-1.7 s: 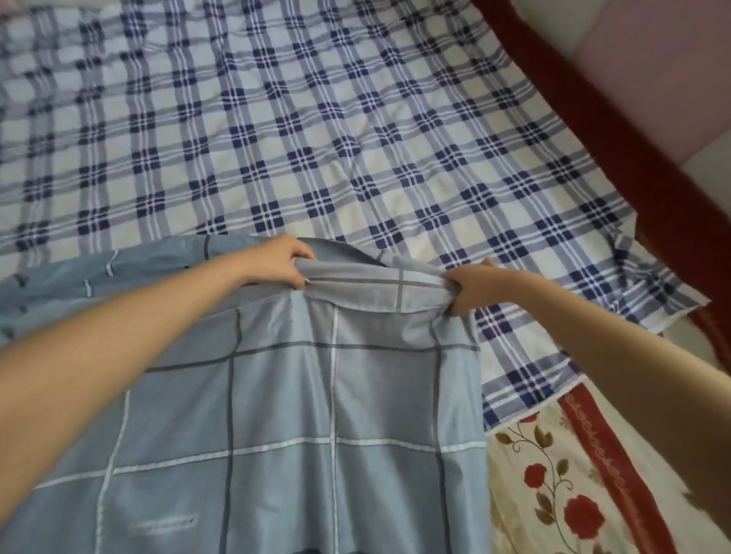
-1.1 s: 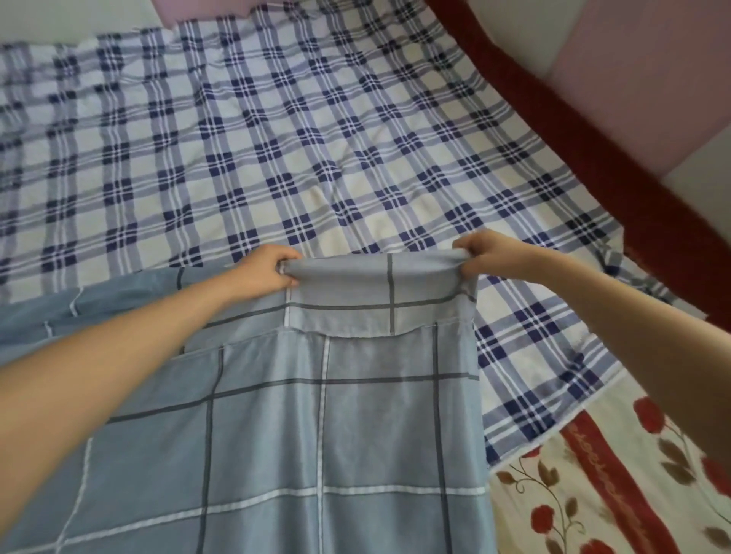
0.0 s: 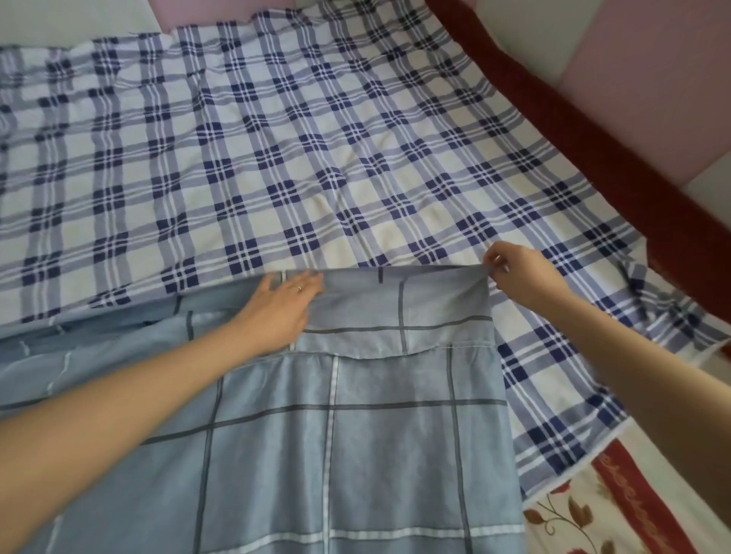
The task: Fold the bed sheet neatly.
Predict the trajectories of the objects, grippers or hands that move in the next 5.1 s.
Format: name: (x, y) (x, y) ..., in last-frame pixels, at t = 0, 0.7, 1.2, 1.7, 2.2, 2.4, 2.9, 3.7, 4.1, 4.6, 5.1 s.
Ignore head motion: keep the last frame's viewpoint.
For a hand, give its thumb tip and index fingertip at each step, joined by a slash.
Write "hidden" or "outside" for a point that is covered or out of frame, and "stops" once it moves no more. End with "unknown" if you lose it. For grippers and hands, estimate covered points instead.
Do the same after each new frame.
blue-gray grid-pattern bed sheet: (280, 457) (272, 504) outside outside (107, 506) (121, 486) (111, 480) (146, 486) (187, 467) (188, 456) (203, 451)
left hand: (310, 305)/(327, 278) (302, 374)/(302, 310) (11, 431)/(35, 402) outside outside outside outside (115, 305)/(120, 289) (165, 303)/(159, 295) (143, 275)/(149, 284) (148, 275)/(152, 280)
right hand: (502, 269)/(486, 265) (393, 296)/(393, 256) (207, 377)/(216, 331) (143, 336)/(168, 312) (146, 297)/(157, 304) (146, 286)/(165, 284) (133, 284)/(164, 274) (236, 272)/(244, 272) (238, 267)/(250, 272) (239, 260)/(248, 266) (237, 262)/(243, 269)

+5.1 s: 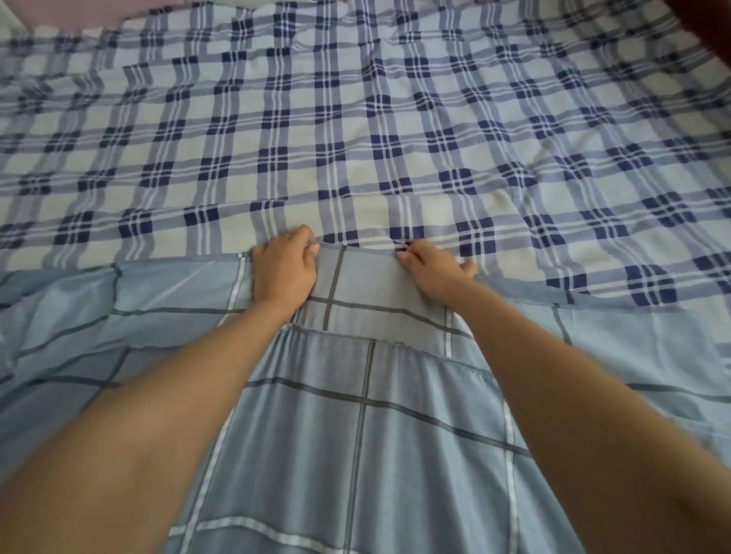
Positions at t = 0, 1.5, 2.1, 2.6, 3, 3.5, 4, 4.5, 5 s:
blue-gray grid-pattern bed sheet: (331, 457) (407, 484) (424, 489) (410, 528) outside outside outside outside outside
left hand: (307, 241)/(308, 247) (391, 304)/(380, 266) (394, 301)/(383, 265) (393, 304)/(386, 265) (419, 320)/(394, 265) (109, 507)/(88, 444) outside outside outside
right hand: (404, 247)/(401, 256) (694, 307)/(703, 312) (549, 414)/(522, 353) (571, 418)/(560, 351) (586, 397)/(580, 330) (366, 470)/(374, 401) (29, 439)/(63, 377) (42, 414)/(98, 363) (44, 409)/(98, 360)

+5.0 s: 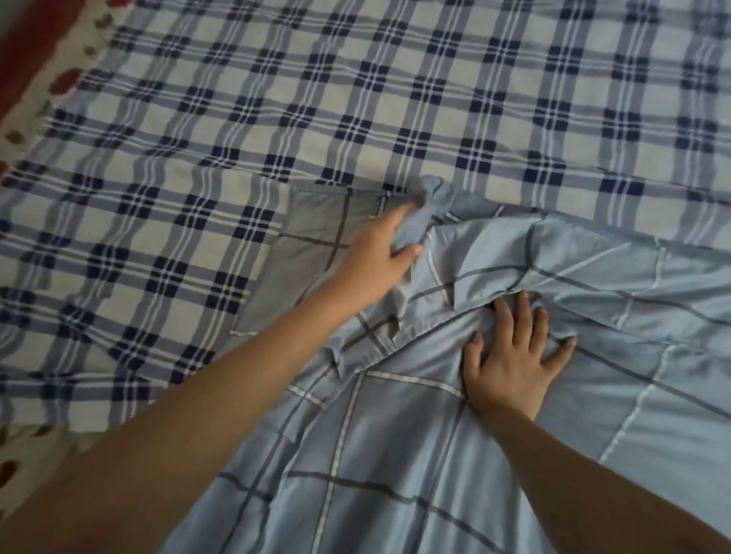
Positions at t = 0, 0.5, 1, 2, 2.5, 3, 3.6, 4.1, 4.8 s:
blue-gray grid-pattern bed sheet: (457, 440) (460, 443) (465, 445) (469, 452) (473, 443) (460, 443) (452, 441) (467, 449) (547, 420)
left hand: (420, 248)/(418, 207) (332, 253)/(342, 226) (339, 199)/(341, 190) (374, 276)/(364, 271) (391, 304)/(396, 294) (357, 216)/(350, 227) (377, 207)/(364, 218) (448, 295)/(447, 268) (498, 287)/(471, 223)
right hand: (477, 335)/(503, 304) (478, 334)/(501, 303) (481, 334)/(503, 304) (479, 333)/(502, 303) (480, 333)/(502, 303) (480, 334)/(504, 303) (478, 334)/(502, 303) (472, 344)/(489, 310) (611, 312)/(638, 256)

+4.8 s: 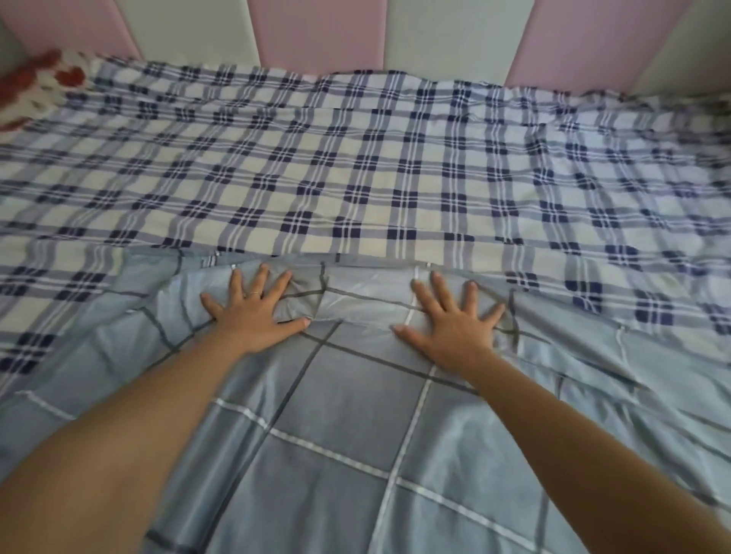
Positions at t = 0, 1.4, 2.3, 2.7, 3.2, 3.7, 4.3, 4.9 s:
blue-gray grid-pattern bed sheet: (365, 445) outside outside outside hidden hidden hidden hidden
left hand: (310, 319)/(286, 268) (599, 446)/(556, 396) unknown
right hand: (396, 325)/(413, 280) (707, 442)/(673, 389) outside unknown

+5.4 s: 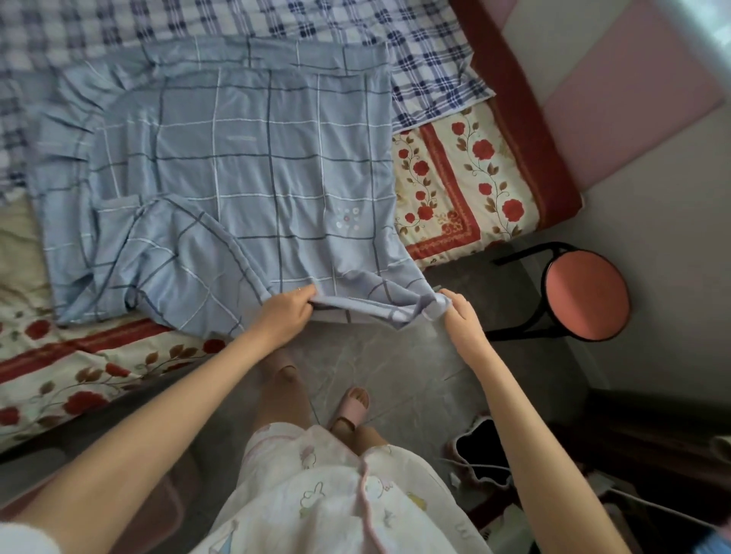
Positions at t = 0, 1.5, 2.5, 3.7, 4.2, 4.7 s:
blue-gray grid-pattern bed sheet: (234, 183) (213, 197) (202, 202) (159, 160) (174, 189) (212, 247)
left hand: (308, 298)/(312, 296) (205, 354)/(228, 320) (240, 325)/(237, 325) (164, 249)/(178, 252) (105, 343)/(92, 321) (69, 436)/(90, 422)
right hand: (435, 302)/(430, 318) (470, 152)/(462, 138) (290, 326)/(288, 249) (299, 268)/(311, 280) (349, 274)/(354, 274) (403, 351)/(418, 368)

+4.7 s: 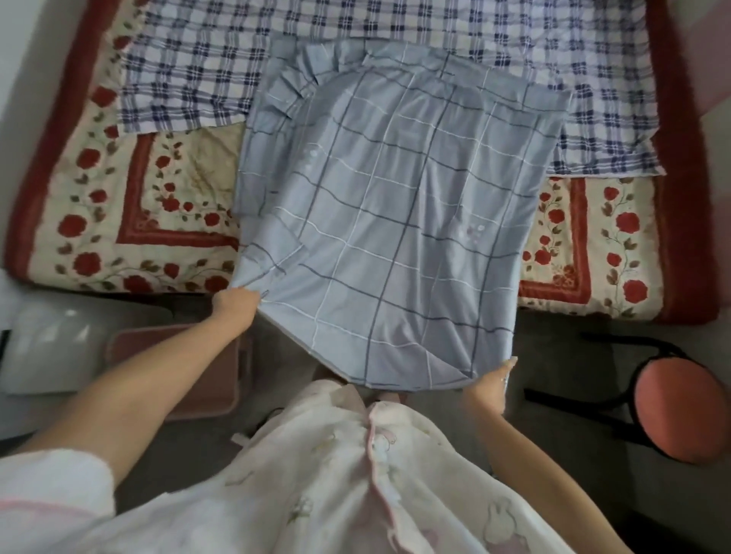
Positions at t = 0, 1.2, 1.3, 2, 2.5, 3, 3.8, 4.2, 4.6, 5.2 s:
blue-gray grid-pattern bed sheet: (388, 211) outside outside (369, 63) (343, 92) (355, 65) (320, 78) (294, 134) (285, 145) (275, 161)

